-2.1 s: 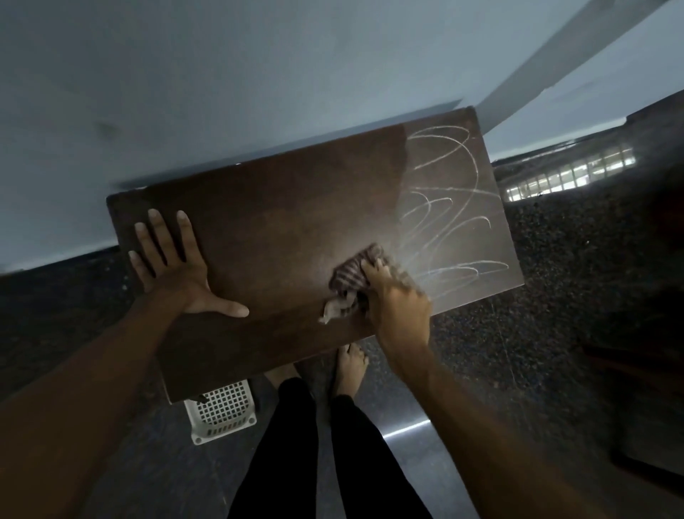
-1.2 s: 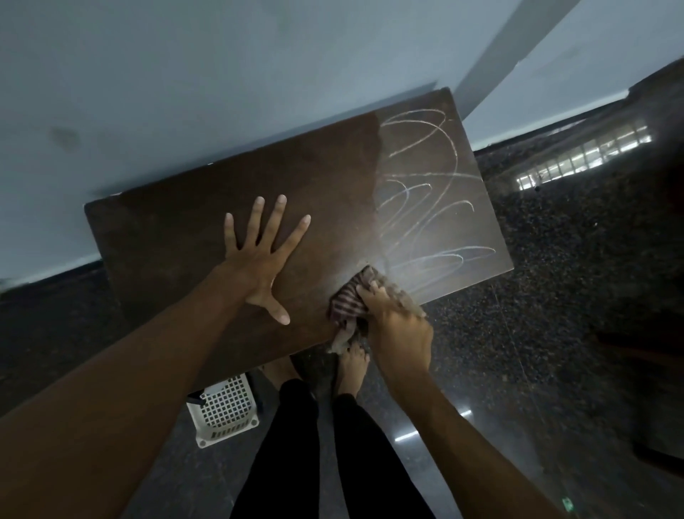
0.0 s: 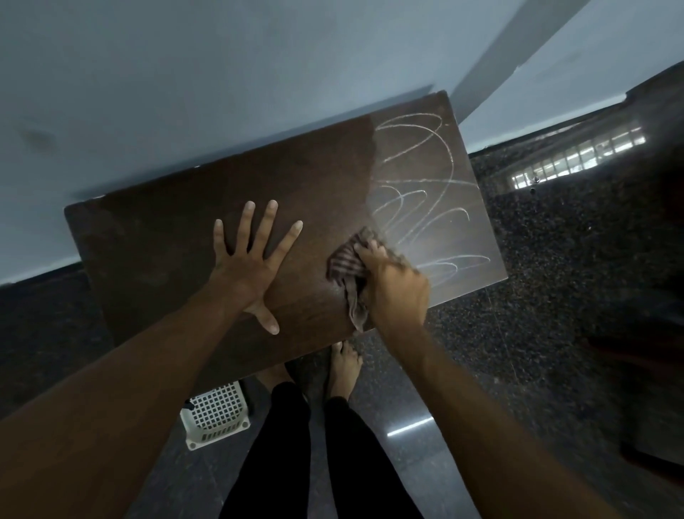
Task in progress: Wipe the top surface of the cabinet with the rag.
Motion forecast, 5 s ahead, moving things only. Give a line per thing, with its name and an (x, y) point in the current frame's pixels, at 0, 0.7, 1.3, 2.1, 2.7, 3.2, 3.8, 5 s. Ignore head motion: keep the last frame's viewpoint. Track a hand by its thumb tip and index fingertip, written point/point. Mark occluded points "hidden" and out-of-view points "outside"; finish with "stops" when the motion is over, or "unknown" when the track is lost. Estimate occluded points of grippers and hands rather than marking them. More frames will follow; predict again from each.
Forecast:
checkered cloth rag: (356, 265) (368, 300) (340, 192) (356, 250) (346, 273) (336, 302) (376, 123) (419, 131)
right hand: (370, 263)/(360, 243) (378, 320)/(369, 295) (359, 187)/(345, 174) (373, 245)/(366, 232) (348, 284)/(344, 266) (332, 315)/(334, 295) (402, 117)/(387, 97) (449, 130)/(437, 123)

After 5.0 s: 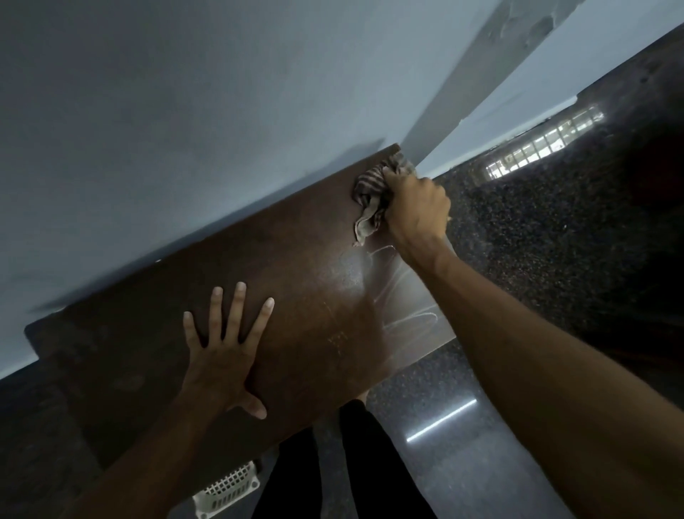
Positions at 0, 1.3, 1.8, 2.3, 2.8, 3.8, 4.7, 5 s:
checkered cloth rag: (376, 188) (367, 253) (386, 228) (372, 264) (378, 256) (328, 310) (412, 315) (421, 291)
right hand: (405, 185)/(393, 177) (382, 257)/(371, 246) (399, 231)/(389, 213) (388, 269)/(376, 249) (393, 265)/(384, 242) (331, 319)/(326, 298) (424, 343)/(416, 309) (436, 303)/(431, 278)

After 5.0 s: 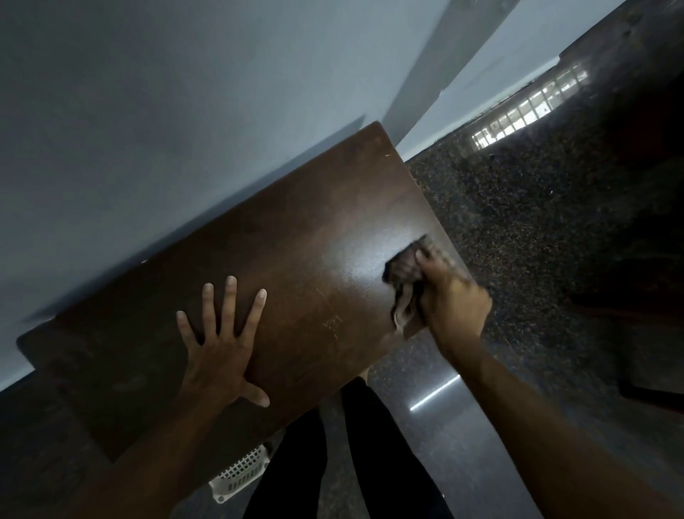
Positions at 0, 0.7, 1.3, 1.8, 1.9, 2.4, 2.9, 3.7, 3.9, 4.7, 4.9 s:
checkered cloth rag: (411, 270) (449, 286) (339, 357) (411, 295) (357, 329) (311, 307) (181, 412) (129, 413) (152, 381) (83, 335) (42, 345)
left hand: (277, 407)/(250, 289) (280, 408)/(250, 290) (278, 412)/(252, 288) (272, 409)/(250, 288) (271, 406)/(252, 289) (126, 443)/(76, 396) (102, 440)/(36, 391) (5, 388)/(14, 333) (3, 386)/(7, 321) outside outside
right hand: (427, 281)/(420, 257) (473, 293)/(464, 270) (336, 380)/(326, 363) (404, 311)/(406, 291) (348, 354)/(345, 329) (332, 316)/(313, 296) (184, 470)/(164, 441) (130, 471)/(101, 446) (173, 391)/(138, 387) (96, 346)/(75, 324) (36, 367)/(23, 334)

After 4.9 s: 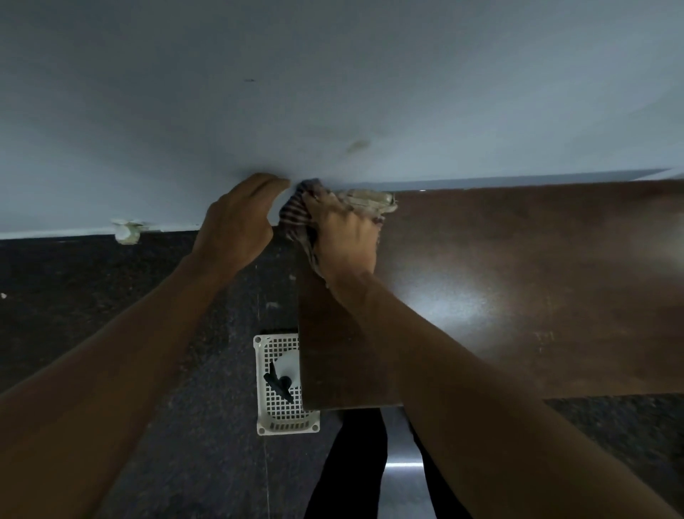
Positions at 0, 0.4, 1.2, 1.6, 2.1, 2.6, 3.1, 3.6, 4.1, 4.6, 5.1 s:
checkered cloth rag: (318, 212) (401, 244) (567, 210) (642, 217) (479, 376) (543, 268) (408, 334) (640, 238) (406, 236) (655, 201) (657, 326)
left hand: (255, 218)/(279, 182) (302, 227)/(313, 203) (400, 282)/(361, 204) (379, 298)/(355, 209) (386, 299)/(361, 206) (393, 299)/(369, 201) (344, 315)/(369, 201) (346, 317)/(364, 202) (322, 317)/(347, 208) (318, 314)/(333, 211) (313, 304)/(338, 205)
right hand: (305, 227)/(312, 196) (413, 258)/(398, 233) (579, 222)/(566, 191) (675, 233)/(662, 201) (476, 404)/(454, 377) (554, 271)/(541, 253) (401, 374)/(390, 340) (674, 253)/(660, 222) (386, 268)/(387, 243) outside/(673, 178) outside/(674, 323)

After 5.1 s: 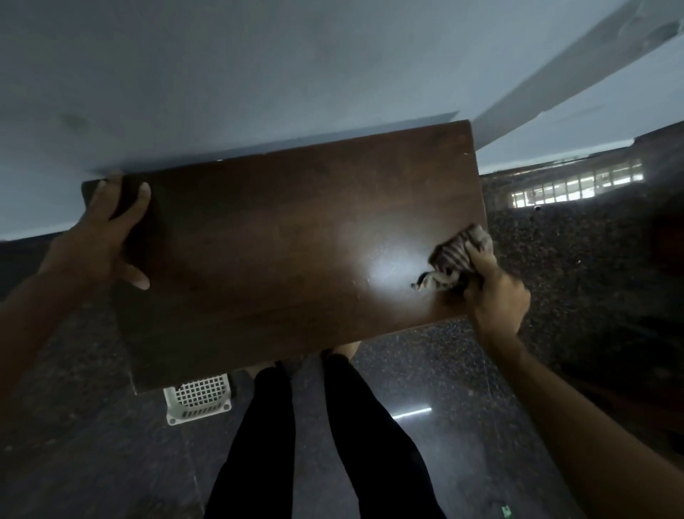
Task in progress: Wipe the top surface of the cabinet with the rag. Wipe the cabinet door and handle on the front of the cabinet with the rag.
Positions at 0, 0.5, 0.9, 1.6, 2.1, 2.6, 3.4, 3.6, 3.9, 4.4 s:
checkered cloth rag: (455, 257) (275, 319) (188, 314) (149, 313) (176, 200) (297, 216) (359, 288) (400, 282) (393, 273) (278, 347)
left hand: (137, 289)/(138, 185) (149, 287)/(134, 186) (118, 209)/(121, 173) (73, 214)/(95, 183) (101, 219)/(98, 193) (158, 277)/(125, 236) (234, 332)/(209, 306) (246, 322)/(224, 299) (240, 323)/(215, 292) (263, 400)/(252, 390)
right hand: (477, 280)/(467, 252) (248, 356)/(246, 321) (178, 366)/(163, 328) (137, 361)/(122, 329) (195, 201)/(169, 181) (317, 231)/(309, 207) (379, 300)/(367, 276) (421, 295)/(414, 264) (409, 293)/(406, 256) (285, 359)/(278, 331)

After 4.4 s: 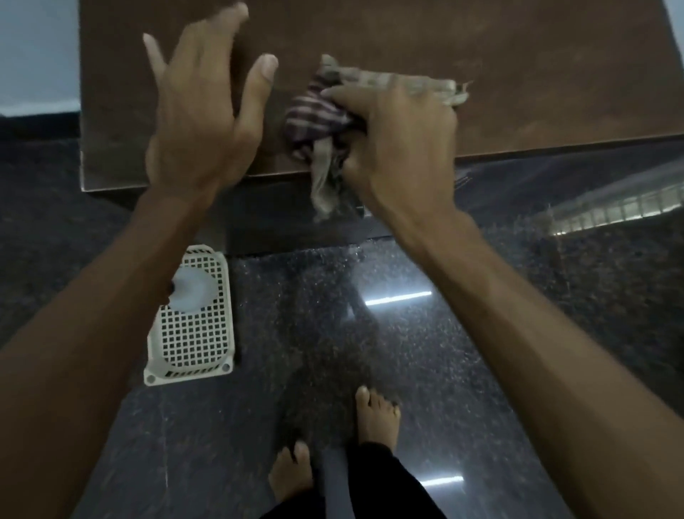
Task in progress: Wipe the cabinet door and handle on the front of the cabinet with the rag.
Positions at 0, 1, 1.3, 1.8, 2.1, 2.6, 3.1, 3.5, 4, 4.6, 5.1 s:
checkered cloth rag: (333, 112) (385, 169) (407, 177) (371, 205) (365, 225) (366, 222) (375, 202) (375, 225) (374, 227) (352, 200) (350, 197)
left hand: (283, 309)/(266, 304) (305, 107)/(287, 43) (313, 115)/(282, 61) (308, 102)/(277, 68) (310, 108)/(277, 73) (315, 108)/(282, 79) (315, 111)/(283, 85) (316, 114)/(282, 91) stops
right hand: (345, 121)/(334, 91) (420, 172)/(410, 149) (413, 204)/(411, 164) (377, 227)/(388, 192) (376, 231)/(386, 204) (380, 227)/(386, 194) (385, 216)/(390, 178) (379, 235)/(384, 201) (383, 239)/(383, 204) (358, 210)/(374, 183) (362, 207)/(385, 178)

